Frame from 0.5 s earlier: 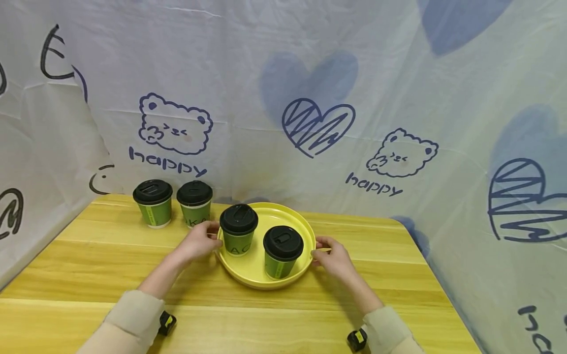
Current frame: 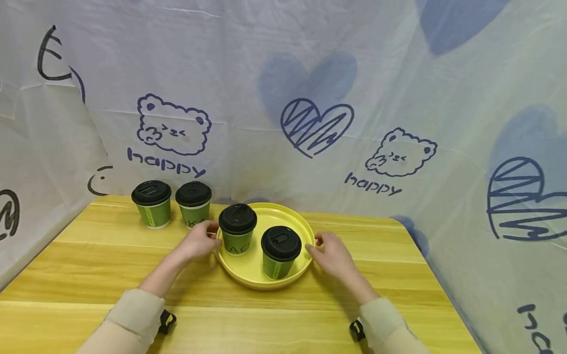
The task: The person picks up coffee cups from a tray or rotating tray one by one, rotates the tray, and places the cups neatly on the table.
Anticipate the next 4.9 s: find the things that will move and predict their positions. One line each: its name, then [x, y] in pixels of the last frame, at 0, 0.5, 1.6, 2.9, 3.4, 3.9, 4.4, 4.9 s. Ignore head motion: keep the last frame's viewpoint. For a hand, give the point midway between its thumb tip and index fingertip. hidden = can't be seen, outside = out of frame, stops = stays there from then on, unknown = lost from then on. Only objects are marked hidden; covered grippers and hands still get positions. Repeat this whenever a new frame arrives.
green coffee cup with black lid: [237, 230] [237, 230] [237, 230] [237, 230] [237, 225] [232, 220] [218, 220] [200, 226]
left hand: [222, 230] [222, 231] [232, 222] [240, 223] [239, 220] [235, 216] [220, 216] [204, 220]

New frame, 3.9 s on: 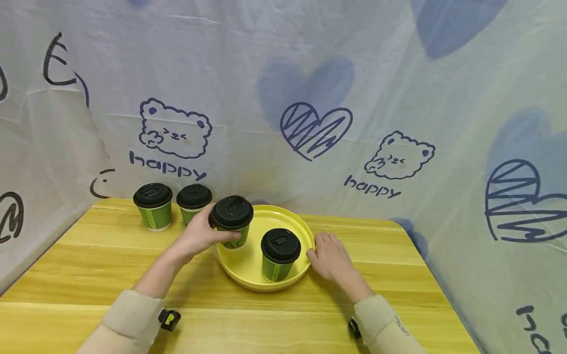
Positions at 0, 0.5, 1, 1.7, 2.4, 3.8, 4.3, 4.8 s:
green coffee cup with black lid: [232, 222] [219, 222] [201, 227] [172, 231] [144, 235] [133, 235] stops
left hand: [235, 218] [220, 218] [205, 222] [179, 226] [154, 231] [144, 230] [129, 221] [148, 213]

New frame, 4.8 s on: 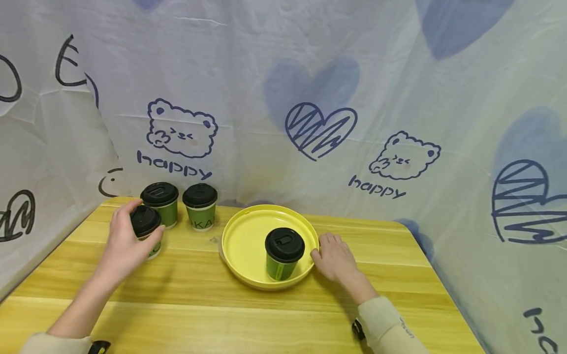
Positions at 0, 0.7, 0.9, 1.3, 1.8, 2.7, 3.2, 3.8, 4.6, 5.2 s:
green coffee cup with black lid: [283, 254] [283, 254] [283, 254] [283, 254] [283, 254] [281, 254] [277, 255] [272, 255] [265, 253] [259, 251]
left hand: [155, 211] [199, 213] [209, 216] [220, 227] [227, 242] [228, 240] [227, 233] [227, 231] [227, 233] [229, 227]
right hand: [314, 244] [314, 243] [314, 244] [314, 244] [314, 244] [314, 228] [314, 231] [314, 238] stops

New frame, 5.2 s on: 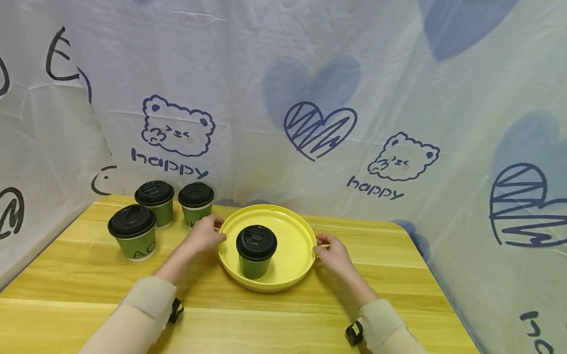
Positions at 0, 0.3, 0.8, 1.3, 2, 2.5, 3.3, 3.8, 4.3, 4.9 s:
green coffee cup with black lid: [256, 252] [255, 252] [250, 249] [247, 246] [244, 243] [241, 240] [239, 235] stops

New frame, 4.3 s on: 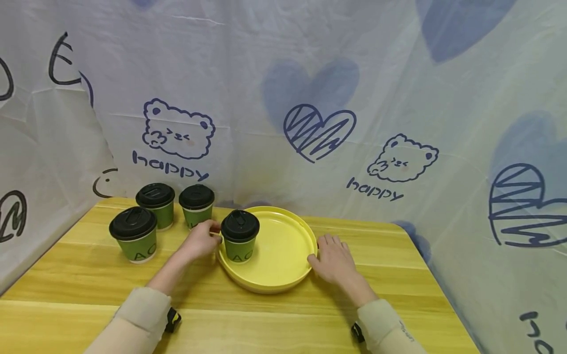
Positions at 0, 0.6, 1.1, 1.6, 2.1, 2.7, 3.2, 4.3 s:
green coffee cup with black lid: [240, 236] [240, 236] [240, 236] [239, 236] [240, 236] [239, 232] [237, 229] [209, 221]
left hand: [223, 230] [219, 222] [232, 222] [240, 228] [244, 231] [241, 227] [242, 224] [211, 216]

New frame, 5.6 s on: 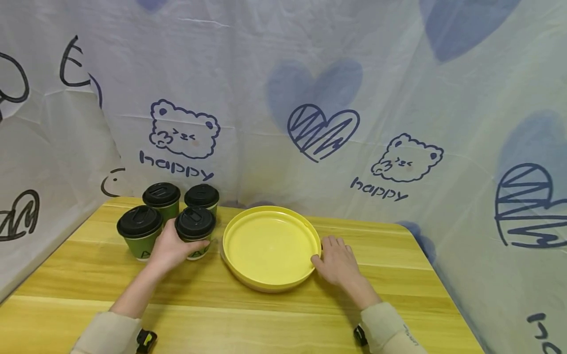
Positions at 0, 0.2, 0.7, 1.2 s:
left hand: [202, 229] [198, 229] [189, 229] [188, 231]

